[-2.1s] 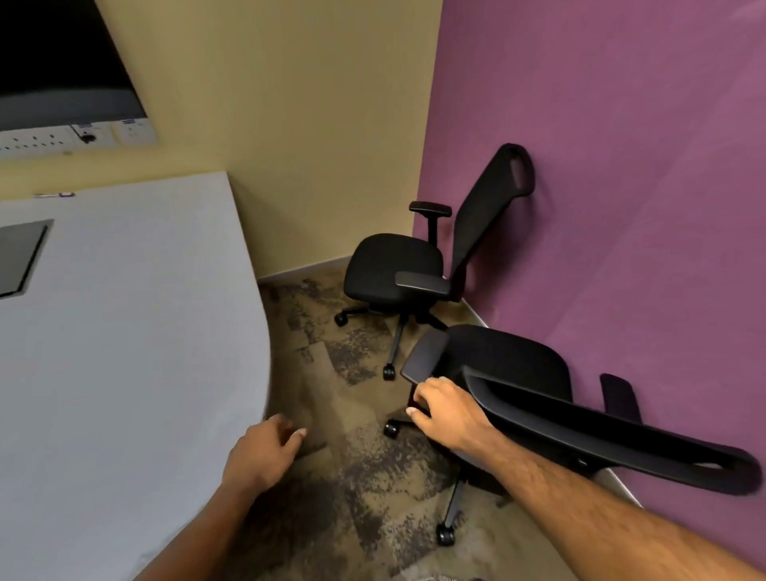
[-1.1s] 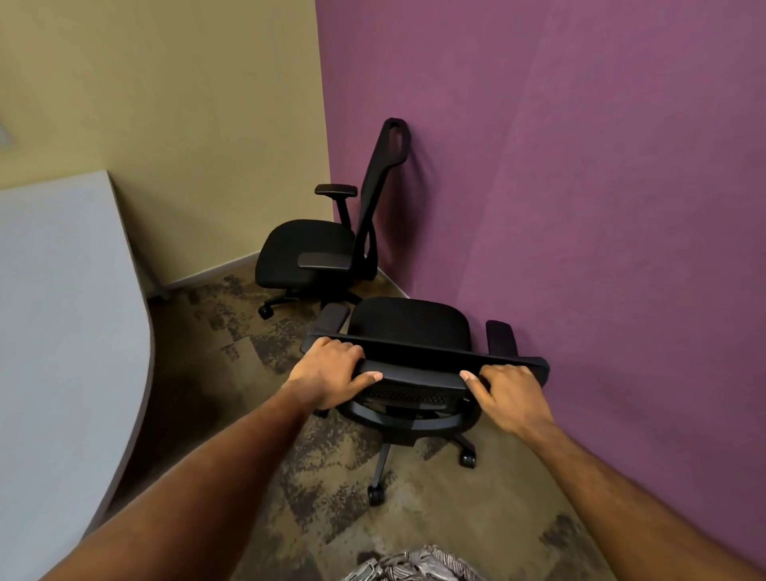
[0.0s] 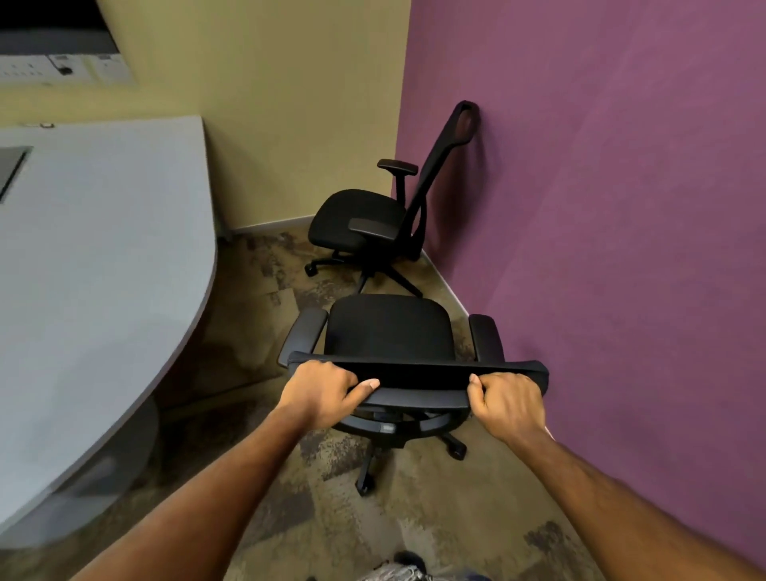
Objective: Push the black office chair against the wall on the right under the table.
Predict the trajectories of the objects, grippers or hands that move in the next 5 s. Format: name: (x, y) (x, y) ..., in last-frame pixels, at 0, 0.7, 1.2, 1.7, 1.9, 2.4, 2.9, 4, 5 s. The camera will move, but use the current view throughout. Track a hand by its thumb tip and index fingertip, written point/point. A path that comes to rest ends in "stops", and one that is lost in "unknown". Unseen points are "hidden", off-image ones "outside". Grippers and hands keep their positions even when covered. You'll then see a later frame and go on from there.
black office chair: (393, 374) (330, 385) (279, 402) (249, 395) (240, 394) (222, 374) (231, 348) (236, 291) (231, 280)
left hand: (374, 378)/(331, 398) (323, 403)/(290, 442) (272, 434)/(235, 404) (254, 426)/(203, 398) (240, 417)/(189, 395) (215, 372)/(160, 364) (243, 323)/(186, 334) (242, 240)/(191, 263) (233, 232)/(193, 242)
right hand: (476, 379)/(490, 410) (416, 359)/(412, 347) (351, 344)/(351, 336) (310, 367)/(305, 315) (294, 360)/(289, 311) (261, 319)/(251, 281) (271, 281)/(251, 254) (251, 219)/(237, 205) (291, 213)/(256, 187)

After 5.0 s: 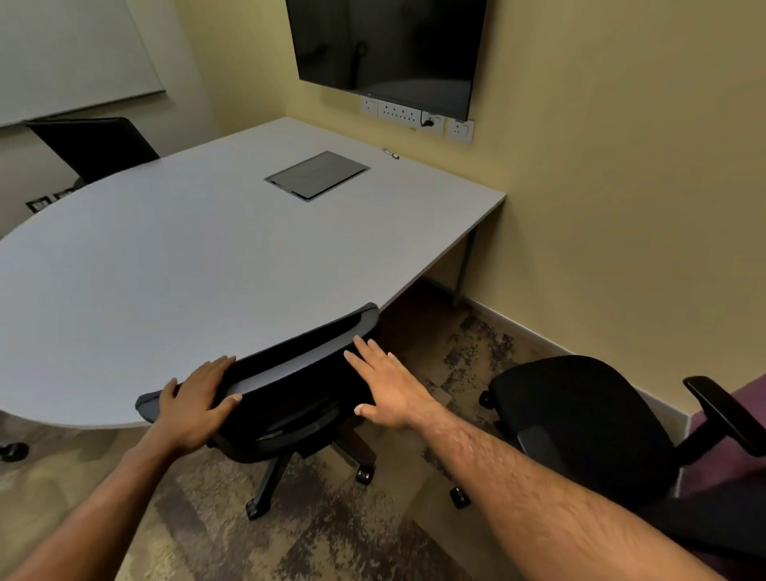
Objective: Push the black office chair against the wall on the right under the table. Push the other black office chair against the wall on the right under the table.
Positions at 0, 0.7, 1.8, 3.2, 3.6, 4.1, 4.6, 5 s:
black office chair: (287, 395) (353, 343) stops
black office chair: (622, 449) (622, 449) (648, 485) (594, 419) (558, 390) (529, 365) (495, 346) (477, 344)
left hand: (237, 391)/(230, 359) (481, 400)/(476, 356) outside (633, 408)/(651, 418) (552, 357)/(566, 368) (506, 327)/(520, 336) (483, 306)/(488, 301) (476, 301)/(473, 295)
right hand: (358, 405)/(348, 345) (548, 442)/(550, 394) outside outside (661, 387)/(728, 409) (594, 328)/(630, 326) (628, 298)/(657, 287) (607, 276)/(630, 266)

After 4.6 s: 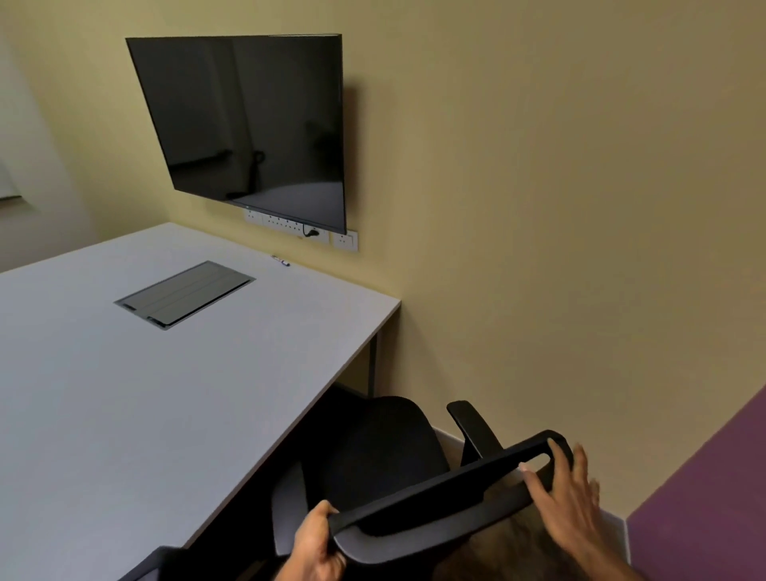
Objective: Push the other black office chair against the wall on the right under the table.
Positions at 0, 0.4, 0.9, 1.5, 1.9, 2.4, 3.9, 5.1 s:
black office chair: (407, 485) (399, 477) (375, 445) (391, 437) (407, 418) (405, 395) (392, 350) (397, 354)
left hand: (343, 515)/(345, 512) (336, 503)/(326, 502) (326, 473)/(316, 470) (381, 419)/(358, 430) (431, 435)/(375, 410) (432, 390)/(378, 383) (402, 338)/(357, 342) (409, 398)/(367, 384)
right hand: (521, 465)/(550, 442) (495, 431)/(519, 409) (464, 395)/(465, 374) (449, 387)/(445, 374) (443, 386)/(433, 376) (425, 349)/(420, 347) (388, 310)/(385, 313) (380, 351)/(365, 342)

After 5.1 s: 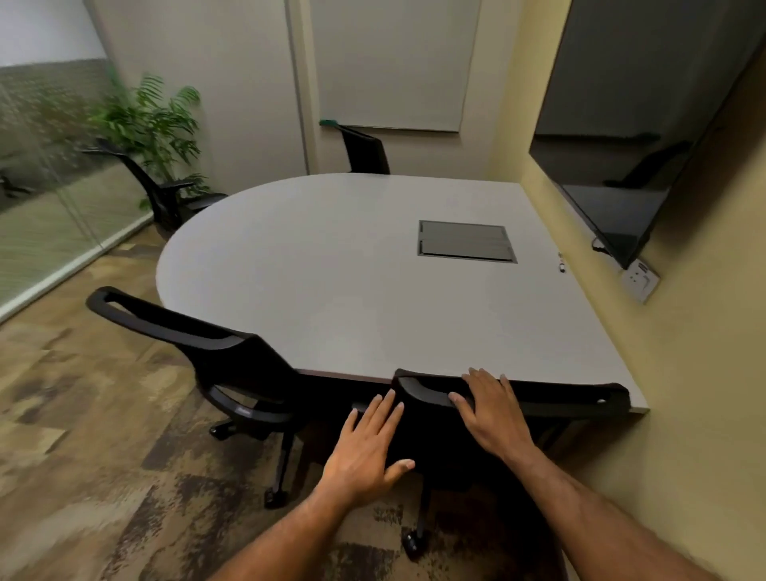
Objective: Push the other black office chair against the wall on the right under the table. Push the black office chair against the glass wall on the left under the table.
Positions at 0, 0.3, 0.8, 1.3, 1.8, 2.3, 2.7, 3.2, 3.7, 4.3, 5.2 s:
left hand: (413, 455)/(399, 399) (299, 472)/(285, 422) (75, 499)/(72, 480) outside outside outside outside (20, 221)/(25, 218) (41, 181)/(46, 178) (63, 152)/(67, 148) (104, 143)/(108, 143)
right hand: (454, 392)/(463, 374) (355, 412)/(365, 381) (198, 452)/(216, 420) (92, 438)/(116, 414) (24, 361)/(47, 352) (25, 294)/(45, 289) (44, 252)/(63, 250) (86, 216)/(100, 216) (96, 176)/(106, 174) (91, 153)/(102, 154) (110, 149)/(125, 157)

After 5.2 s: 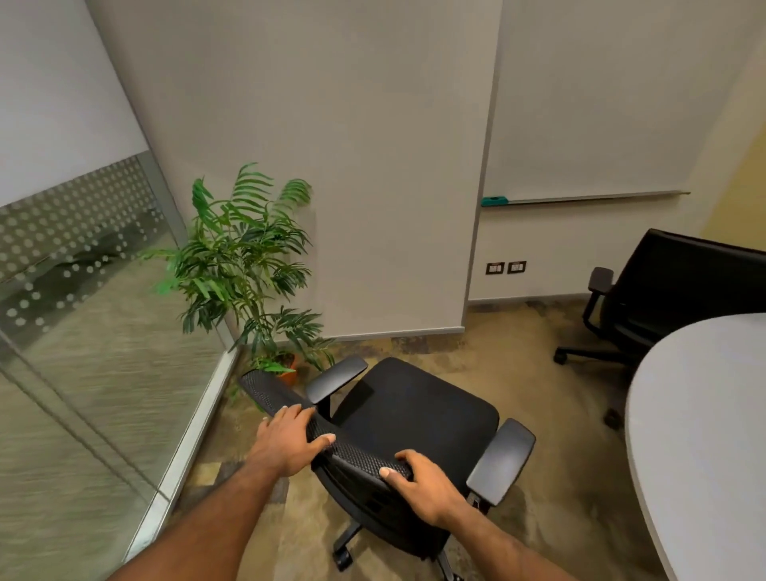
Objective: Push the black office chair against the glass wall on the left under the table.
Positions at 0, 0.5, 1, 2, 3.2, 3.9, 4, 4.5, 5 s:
black office chair with mesh top: (383, 449) (383, 448) (394, 443) (467, 407) (540, 405) (574, 413) (579, 414) (597, 419) (605, 412)
left hand: (334, 432)/(312, 405) (322, 456)/(334, 423) (336, 428)/(350, 399) (438, 362)/(448, 347) (498, 307)/(524, 311) (529, 278)/(557, 285) (534, 275)/(562, 283) (556, 268)/(587, 282) (575, 264)/(604, 277)
right hand: (381, 466)/(394, 456) (338, 460)/(376, 455) (356, 436)/(390, 439) (456, 370)/(484, 385) (509, 315)/(535, 337) (535, 300)/(556, 326) (538, 296)/(558, 322) (555, 286)/(573, 312) (570, 277)/(592, 305)

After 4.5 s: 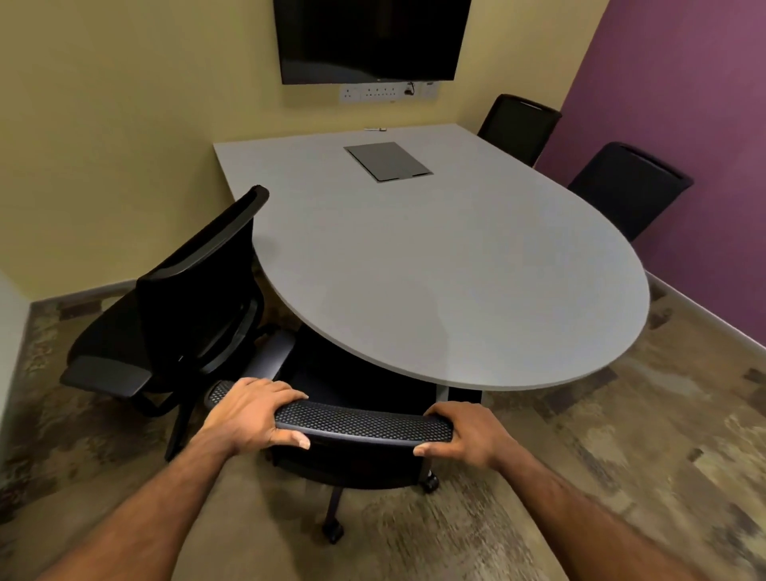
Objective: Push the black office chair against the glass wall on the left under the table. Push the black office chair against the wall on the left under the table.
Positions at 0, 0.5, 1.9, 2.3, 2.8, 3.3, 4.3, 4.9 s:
black office chair with mesh top: (353, 413) (330, 387) (264, 386) (344, 414) stops
black office chair: (186, 323) (186, 323) (186, 323) (188, 305) (200, 309) (192, 320) (183, 301) (198, 277)
left hand: (310, 441)/(307, 392) (272, 405)/(278, 364) (231, 350)/(242, 330) (202, 246)/(191, 226) (196, 262)/(183, 270) (144, 277)/(125, 277) (69, 248)/(81, 234) (54, 210)/(84, 202)
right hand: (410, 443)/(419, 418) (368, 416)/(381, 391) (326, 369)/(348, 388) (268, 295)/(292, 281) (209, 224)/(224, 210) (217, 225)/(231, 216) (146, 219)/(184, 228) (124, 210)/(167, 217)

